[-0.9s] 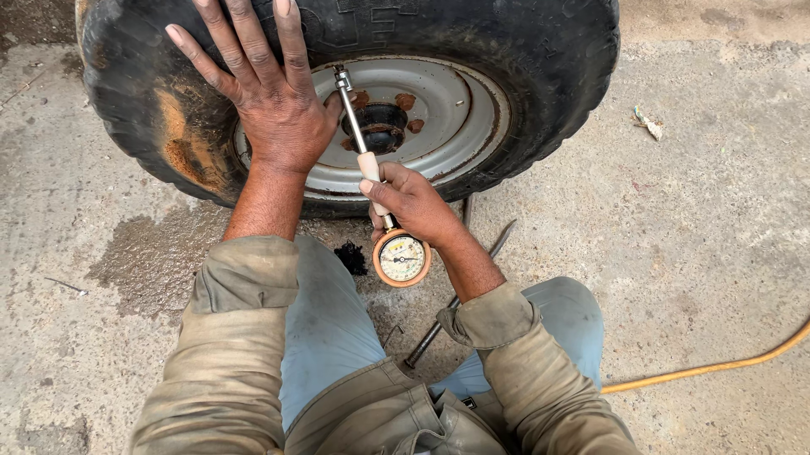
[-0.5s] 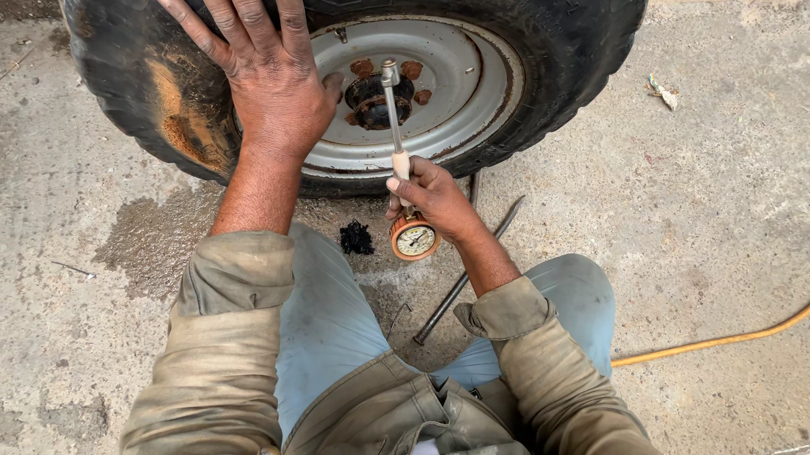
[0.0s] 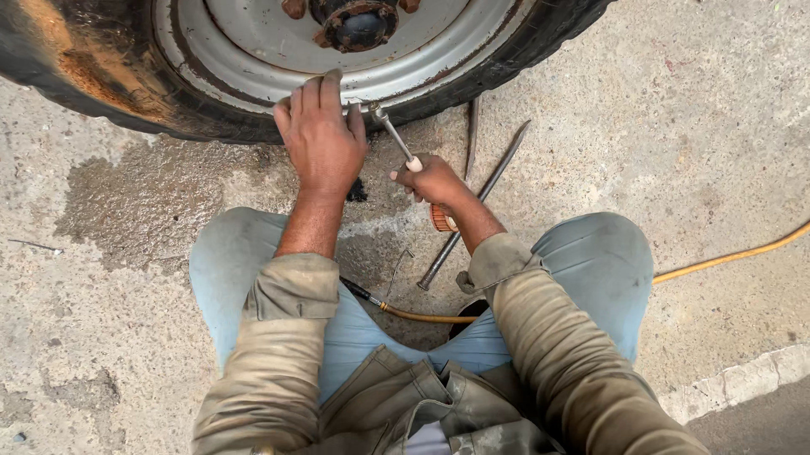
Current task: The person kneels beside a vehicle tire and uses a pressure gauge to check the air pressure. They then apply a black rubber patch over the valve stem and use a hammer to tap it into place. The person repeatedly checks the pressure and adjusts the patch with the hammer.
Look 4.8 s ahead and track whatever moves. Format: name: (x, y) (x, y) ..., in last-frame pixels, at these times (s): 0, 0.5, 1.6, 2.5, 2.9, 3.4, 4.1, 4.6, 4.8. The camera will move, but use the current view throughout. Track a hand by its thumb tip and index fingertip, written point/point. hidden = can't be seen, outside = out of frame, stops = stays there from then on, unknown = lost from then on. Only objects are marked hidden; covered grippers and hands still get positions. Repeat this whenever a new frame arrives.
orange dial tire pressure gauge: (418, 169) (455, 213) stops
brass-tipped air inflator wand on yellow hose: (356, 289) (356, 289) (430, 153) (407, 162) (428, 126) (462, 107) (541, 34) (473, 53) (448, 69)
black frayed rag: (357, 192) (357, 192) (355, 176) (364, 124) (373, 58) (369, 4) (378, 2) outside outside
left hand: (350, 108)/(329, 72) (216, 72)/(206, 89) (364, 188)/(356, 188) (346, 108)/(343, 96) (332, 26)/(324, 8) outside outside outside outside
right hand: (394, 177)/(405, 179) (400, 232)/(408, 225) (444, 178)/(453, 196) (416, 181)/(426, 198) (443, 158)/(446, 175) (472, 155)/(479, 165) (531, 104)/(514, 128) (478, 109)/(467, 143) (453, 120)/(448, 153)

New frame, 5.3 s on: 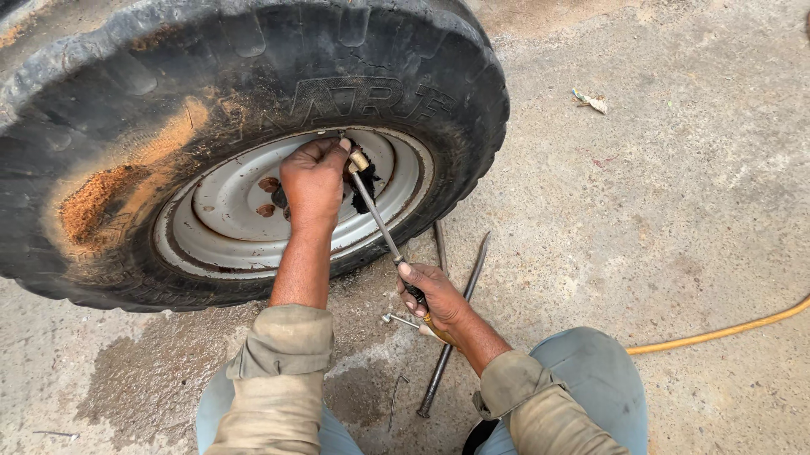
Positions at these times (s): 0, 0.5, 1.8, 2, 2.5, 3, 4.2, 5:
brass-tipped air inflator wand on yellow hose: (385, 234) (373, 229) (340, 248) (329, 250) (323, 253) (329, 255) (334, 244) (334, 242)
black frayed rag: (362, 185) (358, 176) (377, 137) stops
left hand: (343, 141)/(346, 144) (330, 137)/(334, 134) (348, 169)/(284, 99) (340, 161)/(263, 104) (330, 168)/(238, 115) (330, 170)/(228, 117) (328, 170)/(224, 126) (325, 169)/(215, 127)
right hand: (403, 265)/(403, 288) (394, 259)/(387, 286) (354, 267)/(339, 304) (346, 272)/(333, 309) (338, 278)/(328, 320) (343, 276)/(338, 317) (347, 263)/(348, 295) (347, 262)/(351, 294)

